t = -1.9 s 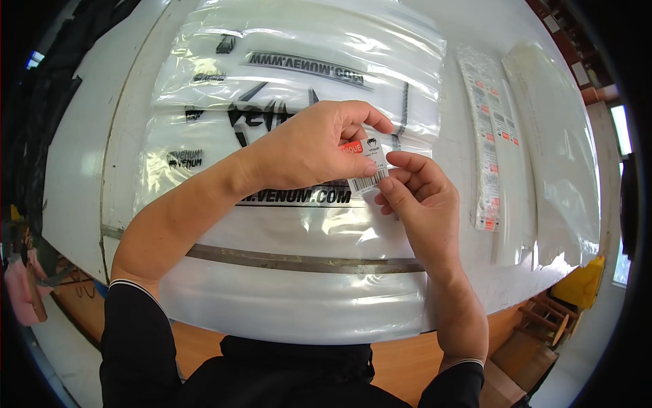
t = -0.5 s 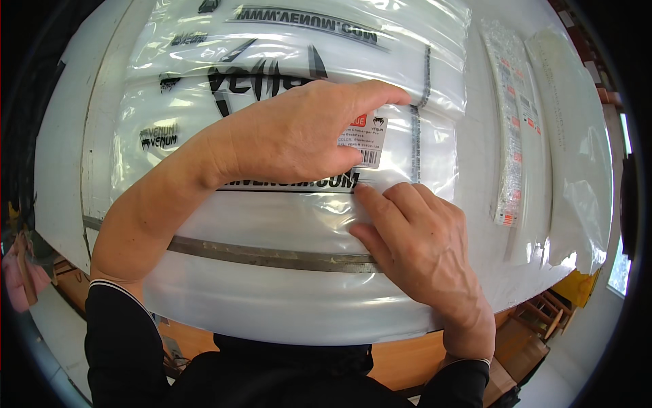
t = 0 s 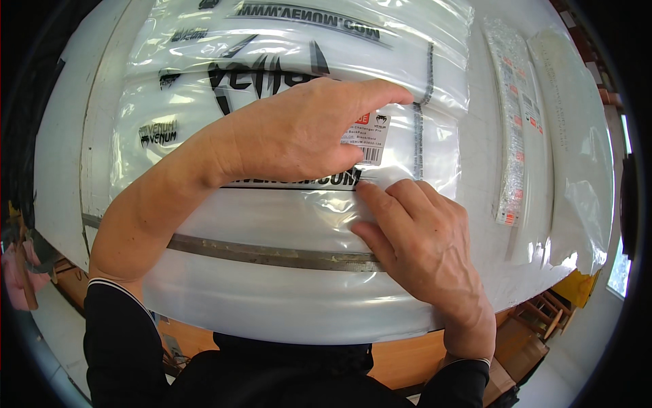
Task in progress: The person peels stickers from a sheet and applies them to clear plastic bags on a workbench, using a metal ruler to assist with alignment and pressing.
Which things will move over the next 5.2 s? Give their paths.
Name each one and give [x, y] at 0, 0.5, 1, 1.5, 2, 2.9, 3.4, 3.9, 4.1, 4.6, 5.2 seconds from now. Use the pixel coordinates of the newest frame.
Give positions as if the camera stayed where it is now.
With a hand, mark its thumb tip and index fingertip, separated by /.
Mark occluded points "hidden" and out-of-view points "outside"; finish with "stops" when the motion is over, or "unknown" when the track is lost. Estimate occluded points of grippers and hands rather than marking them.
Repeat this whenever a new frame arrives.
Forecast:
white and red barcode sticker: [368, 139] [369, 139] [371, 141] [373, 150] [357, 124] stops
clear printed plastic bag: [306, 10] [306, 10] [306, 10] [306, 10] [306, 10] [306, 10] outside outside outside outside outside
left hand: [352, 145]/[411, 94] [352, 142]/[409, 97] [356, 147]/[407, 104] [345, 141]/[388, 104] [335, 188]/[360, 122] outside outside outside [259, 4]/outside outside [355, 10]/outside

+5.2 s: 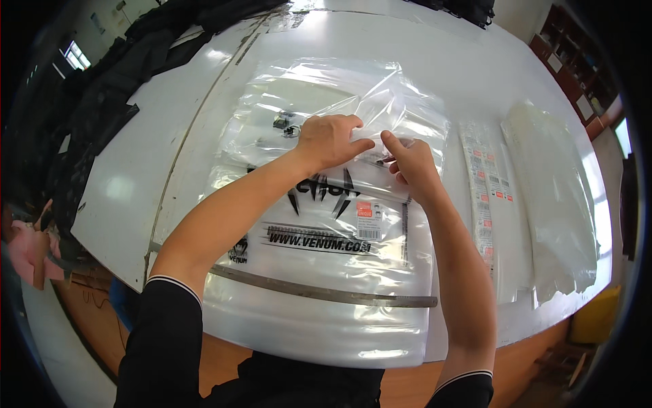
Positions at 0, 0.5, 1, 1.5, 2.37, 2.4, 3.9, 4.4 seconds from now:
clear printed plastic bag: [346, 120] [341, 159] [324, 189] [321, 203] [345, 199] [346, 201] [317, 221] [318, 231]
left hand: [369, 141]/[356, 125] [290, 62]/[291, 73] [279, 68]/[280, 75] [257, 110]/[302, 66] [371, 64]/[372, 54] [378, 67]/[380, 55] [337, 146]/[332, 119] [245, 306]/[243, 268]
right hand: [384, 137]/[386, 154] [365, 254]/[355, 252] [256, 357]/[257, 351] [259, 354]/[253, 342] [250, 358]/[250, 352] [249, 359]/[249, 352] [398, 307]/[425, 286] [439, 306]/[439, 284]

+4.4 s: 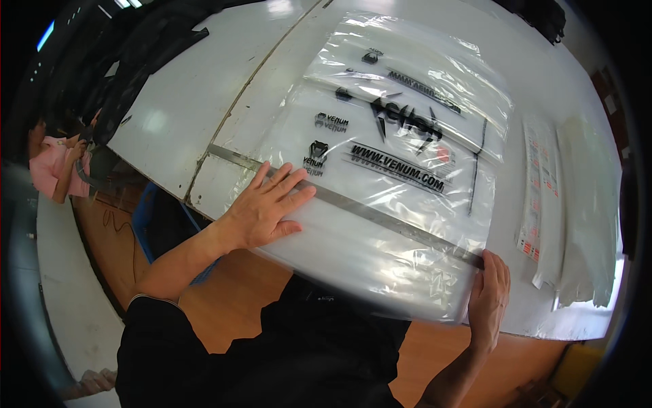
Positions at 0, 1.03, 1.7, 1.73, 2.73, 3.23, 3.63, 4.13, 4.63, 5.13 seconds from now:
long metal ruler: [343, 203] [356, 233] [340, 267] [340, 267] [381, 216] [387, 226] [420, 243] [421, 251] stops
mostly empty sticker backing sheet: [551, 209] [551, 209] [551, 209] [551, 209] [551, 209] [551, 209] [544, 214] [502, 250] [463, 271] [466, 275]
left hand: [302, 228]/[309, 187] [281, 210]/[283, 173] [294, 243]/[300, 202] [294, 246]/[300, 206] [320, 197]/[336, 179] [313, 194]/[320, 190] [359, 215]/[368, 205] [505, 225]/[490, 201] [493, 236]/[501, 200] [496, 244]/[507, 209]
right hand: [485, 272]/[489, 250] [486, 303]/[486, 290] [465, 350]/[464, 342] [464, 351]/[463, 343] [529, 258]/[525, 252] [520, 260]/[521, 259] [518, 262]/[530, 256] [476, 316]/[491, 306] [506, 287]/[515, 275] [510, 239]/[510, 231]

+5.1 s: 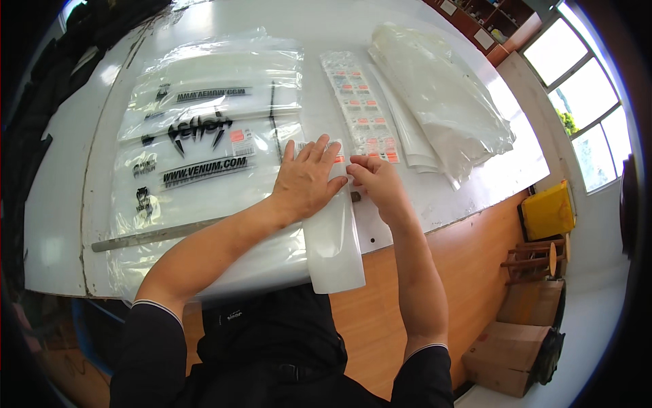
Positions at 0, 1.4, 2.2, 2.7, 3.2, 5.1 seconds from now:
white and red barcode sticker: hidden [335, 140] [333, 144] [364, 158] [275, 131] [253, 146]
mostly empty sticker backing sheet: [332, 219] [328, 219] [401, 135] [408, 135] stops
left hand: [342, 176]/[333, 141] [329, 149]/[331, 148] [322, 138]/[326, 143] [337, 144]/[346, 149] [285, 111]/[293, 102] [250, 154]/[265, 125]
right hand: [350, 163]/[352, 158] [352, 165]/[345, 163] [393, 145]/[407, 138] [376, 163]/[371, 160] [295, 133]/[290, 121] [268, 187]/[262, 166]

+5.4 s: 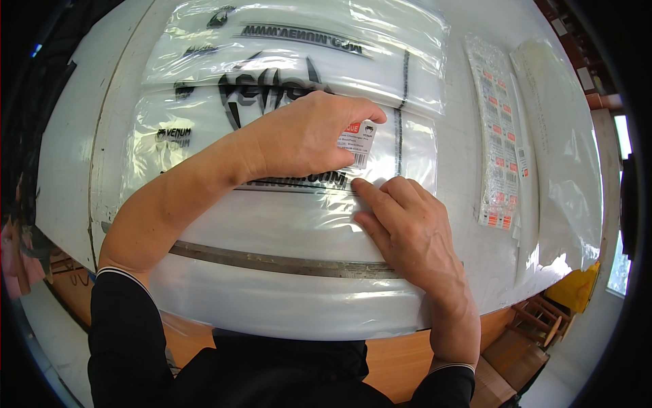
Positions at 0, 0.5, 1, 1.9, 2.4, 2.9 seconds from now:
white and red barcode sticker: [356, 145] [358, 146] [356, 148] [354, 131] [344, 148] [344, 148]
clear printed plastic bag: hidden hidden hidden [300, 0] [309, 25] [311, 17]
left hand: [350, 155]/[379, 116] [349, 152]/[383, 110] [333, 162]/[369, 135] [362, 218]/[376, 151] outside outside
right hand: [362, 216]/[362, 183] [362, 216]/[363, 183] [361, 212]/[361, 184] [393, 187]/[394, 179] [386, 198]/[390, 189] [387, 197]/[390, 187]

